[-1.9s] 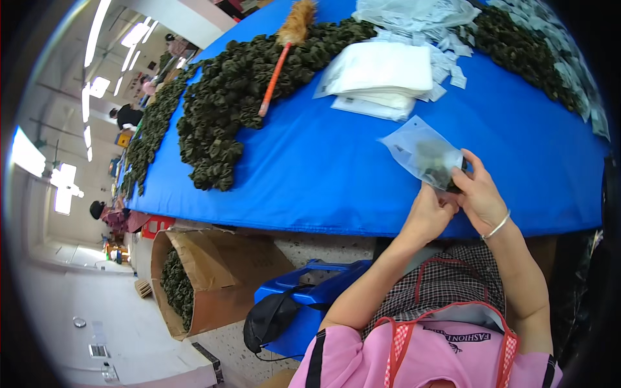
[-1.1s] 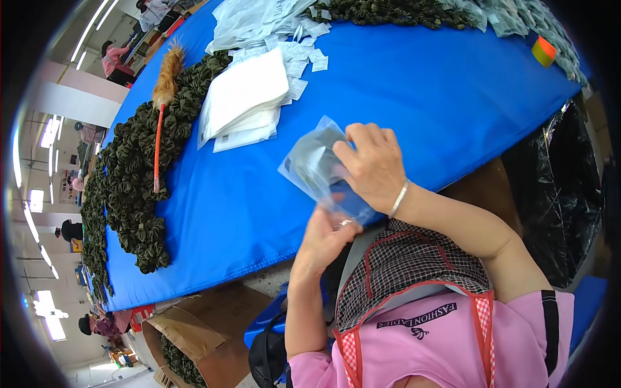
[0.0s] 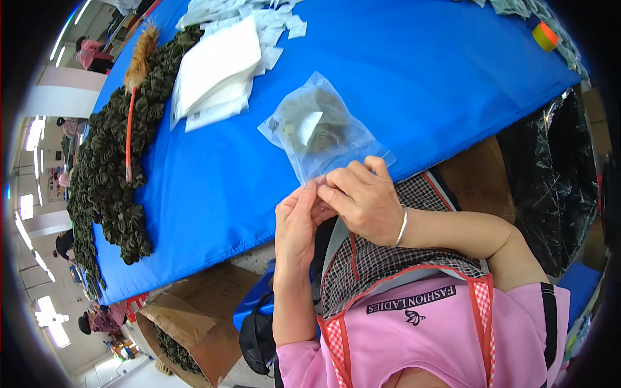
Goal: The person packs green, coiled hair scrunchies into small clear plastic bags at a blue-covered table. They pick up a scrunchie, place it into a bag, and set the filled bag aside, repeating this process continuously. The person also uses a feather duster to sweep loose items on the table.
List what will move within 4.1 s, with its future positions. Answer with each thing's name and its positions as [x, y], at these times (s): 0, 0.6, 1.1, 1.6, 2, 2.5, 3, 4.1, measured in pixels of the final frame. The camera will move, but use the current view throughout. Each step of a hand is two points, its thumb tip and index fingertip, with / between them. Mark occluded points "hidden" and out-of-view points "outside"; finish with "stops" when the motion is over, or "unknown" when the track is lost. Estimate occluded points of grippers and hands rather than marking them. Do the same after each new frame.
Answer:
clear plastic bag with green scrunchie: [318, 131] [332, 122] [325, 110] [325, 127] [351, 132] hidden hidden hidden
thin green scrunchie: hidden hidden hidden hidden hidden hidden outside [332, 99]
small white packet: hidden hidden hidden hidden hidden [295, 22] outside [336, 88]
left hand: [307, 182]/[329, 179] [316, 164]/[328, 168] [312, 160]/[314, 142] [306, 148]/[306, 163] [300, 144]/[296, 149] [303, 158]/[302, 161] [317, 157]/[312, 158] [138, 218]/[132, 217]
right hand: [333, 203]/[328, 193] [545, 95]/[542, 98] [389, 142]/[374, 137] [350, 110]/[362, 105] [352, 119]/[346, 107] [297, 28]/[300, 20] outside [333, 82]/[327, 75]

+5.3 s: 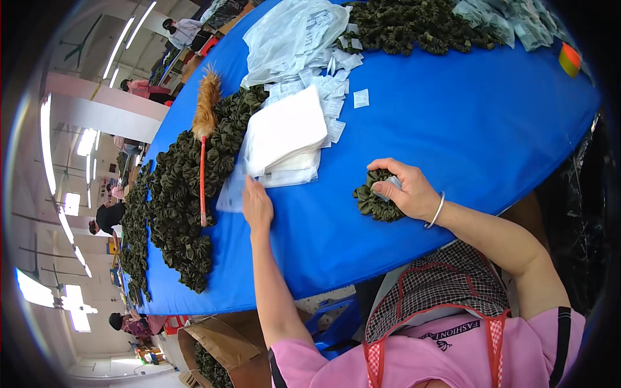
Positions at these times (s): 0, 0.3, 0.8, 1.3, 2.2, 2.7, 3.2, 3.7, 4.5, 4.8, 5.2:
clear plastic bag: [234, 186] [338, 214] [326, 209] [323, 210] [338, 179] [346, 187] [358, 197] [374, 207] [371, 199] [374, 194] [368, 199]
large green scrunchie: [375, 197] [381, 177] [369, 229] [363, 235] [365, 186] [355, 186] [361, 188] [375, 191] [373, 187] [374, 188] [369, 187]
thin green scrunchie: [385, 186] [396, 170] hidden hidden hidden hidden hidden hidden hidden hidden hidden
small white packet: [388, 187] [400, 170] [383, 216] hidden hidden hidden hidden [377, 196] [371, 191] [372, 192] [362, 198]
left hand: [257, 182]/[249, 176] [354, 243]/[346, 225] [347, 234]/[346, 227] [337, 225]/[335, 221] [375, 219]/[354, 207] [393, 240]/[372, 212] [388, 254]/[372, 222] [354, 229]/[349, 233] [360, 227]/[377, 225] [357, 228]/[377, 227] [354, 226]/[368, 227]
right hand: [373, 186]/[371, 168] [388, 163]/[389, 144] [371, 219]/[367, 200] [365, 229]/[364, 210] [363, 174]/[371, 158] [357, 194]/[371, 160] [372, 203]/[363, 185] [409, 210]/[408, 192] [401, 258]/[399, 255] [379, 250]/[378, 248] [453, 219]/[456, 220]

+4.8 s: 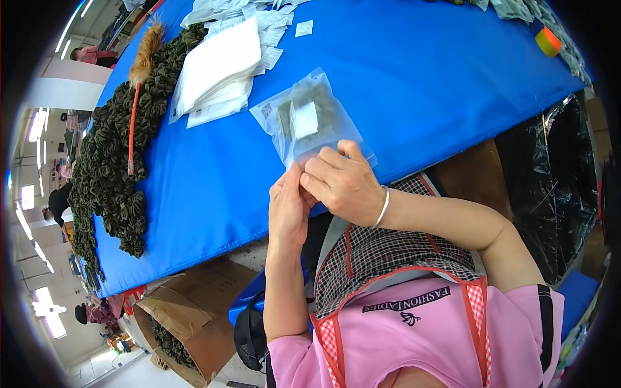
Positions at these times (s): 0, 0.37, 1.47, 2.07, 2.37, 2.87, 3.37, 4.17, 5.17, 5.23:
clear plastic bag: [307, 121] [301, 131] [300, 114] [303, 120] [320, 126] [309, 123] [324, 132] [327, 133] hidden hidden
large green scrunchie: [307, 114] [302, 118] [306, 109] [304, 110] [315, 110] [311, 115] [328, 129] [330, 126] hidden hidden
small white packet: [305, 119] [294, 129] [301, 120] [287, 120] [310, 119] [310, 122] [330, 142] [336, 148] hidden hidden
left hand: [287, 162]/[312, 162] [285, 160]/[303, 163] [289, 150]/[310, 156] [285, 151]/[297, 157] [306, 170]/[305, 169] [306, 167]/[304, 155] [294, 154]/[299, 170] [307, 162]/[285, 156] [289, 158]/[300, 160] [288, 161]/[298, 163]
right hand: [314, 186]/[313, 183] [402, 147]/[407, 147] [316, 165]/[315, 160] [399, 127]/[399, 126] [569, 184]/[570, 182] [369, 141]/[357, 141] [360, 107]/[367, 114] [340, 135]/[343, 108] outside outside

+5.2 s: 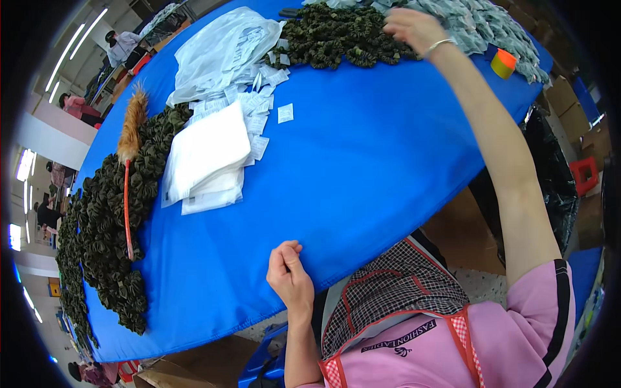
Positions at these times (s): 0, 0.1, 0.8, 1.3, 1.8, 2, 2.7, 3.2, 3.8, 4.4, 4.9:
clear plastic bag: hidden hidden hidden hidden hidden hidden hidden hidden [164, 186] [270, 229] [265, 238]
large green scrunchie: hidden hidden hidden hidden hidden hidden [132, 281] [268, 244] [307, 216] [328, 198] [321, 244]
thin green scrunchie: hidden hidden hidden [315, 69] [316, 73] [321, 75] [313, 179] [289, 241] [320, 207] [351, 188] hidden
small white packet: [285, 113] [285, 113] [302, 53] [333, 79] [320, 70] [314, 74] [318, 177] [282, 248] [316, 209] [347, 193] [332, 204]
left hand: [285, 245]/[294, 244] [285, 247]/[293, 246] [294, 254]/[299, 258] [295, 250]/[300, 252] [295, 251]/[301, 253] [297, 250]/[302, 251] [135, 287]/[127, 286] [271, 253]/[272, 237] [170, 183]/[166, 175] [289, 260]/[282, 249] [285, 248]/[284, 246]
right hand: [390, 12]/[385, 17] [345, 47]/[342, 47] [307, 63]/[306, 60] [336, 82]/[341, 88] [322, 70]/[320, 63] [319, 71]/[322, 67] [323, 166]/[312, 160] [282, 237]/[277, 231] [308, 204]/[307, 186] [340, 180]/[336, 163] [320, 243]/[314, 225]

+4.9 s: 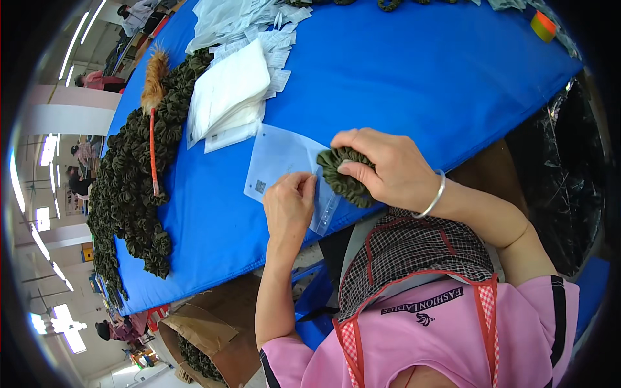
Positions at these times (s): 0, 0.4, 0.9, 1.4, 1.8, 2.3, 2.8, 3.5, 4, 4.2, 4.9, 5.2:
clear plastic bag: [288, 170] [284, 160] [286, 114] [288, 167] [306, 145] [310, 146] [319, 144] [320, 137] [345, 147] [346, 148] [347, 152] [353, 149]
large green scrunchie: [343, 175] [334, 184] [335, 162] [318, 155] [314, 147] [310, 138] [318, 132] [317, 133] [338, 129] [334, 133] [348, 148] [356, 145]
small white packet: [362, 131] [350, 140] [338, 149] [325, 145] [316, 142] [308, 135] [317, 128] [313, 130] [336, 130] [335, 130] [353, 152] [362, 147]
left hand: [308, 182]/[307, 180] [306, 165]/[301, 165] [322, 178]/[309, 173] [348, 183]/[324, 168] [359, 188]/[327, 162] [339, 196]/[299, 176] [307, 184]/[310, 188] [311, 181]/[325, 187] [326, 184]/[331, 188] [290, 188]/[272, 171] [320, 185]/[324, 188] [327, 173]/[332, 183]
right hand: [342, 174]/[336, 154] [339, 179]/[324, 145] [334, 134]/[339, 126] [308, 135]/[322, 130] [321, 152]/[336, 120] [340, 172]/[347, 123] [358, 156]/[366, 147] [329, 201]/[328, 202] [581, 138]/[580, 126] [572, 134]/[571, 131] [365, 140]/[374, 141] [378, 126]/[390, 135]

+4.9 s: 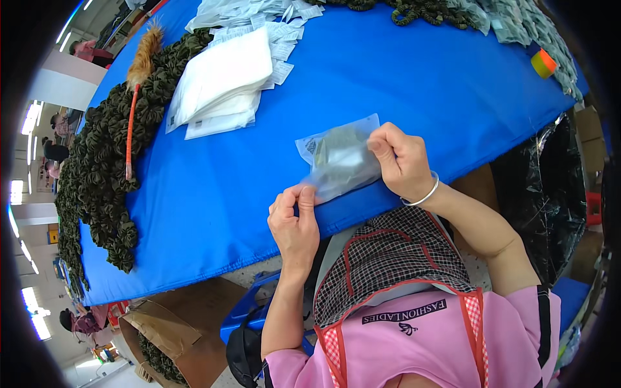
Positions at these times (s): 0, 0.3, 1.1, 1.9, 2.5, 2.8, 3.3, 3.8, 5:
clear plastic bag: [340, 157] [346, 155] [377, 96] hidden hidden hidden hidden hidden hidden
large green scrunchie: [342, 153] [349, 151] [379, 91] hidden hidden hidden hidden hidden hidden
large green scrunchie: hidden hidden hidden hidden hidden hidden [176, 200] [291, 183] [325, 181]
thin green scrunchie: [404, 16] [404, 16] [404, 16] [404, 16] [404, 16] [353, 62] [341, 102] [310, 162] [355, 165]
small white packet: hidden hidden hidden hidden [394, 15] [362, 69] [349, 111] [306, 181] [349, 175]
left hand: [308, 188]/[310, 192] [317, 176]/[320, 187] [317, 176]/[313, 186] [325, 186]/[322, 194] [336, 185]/[333, 190] [212, 186]/[206, 183] [168, 192]/[171, 188] [287, 176]/[290, 159] [312, 187]/[308, 179]
right hand: [364, 147]/[371, 149] [377, 134]/[386, 145] [394, 91]/[388, 84] [273, 81]/[272, 74] [389, 16]/[394, 16] [355, 50]/[357, 60] [352, 101]/[339, 88] [296, 162]/[293, 137] [334, 157]/[326, 137]

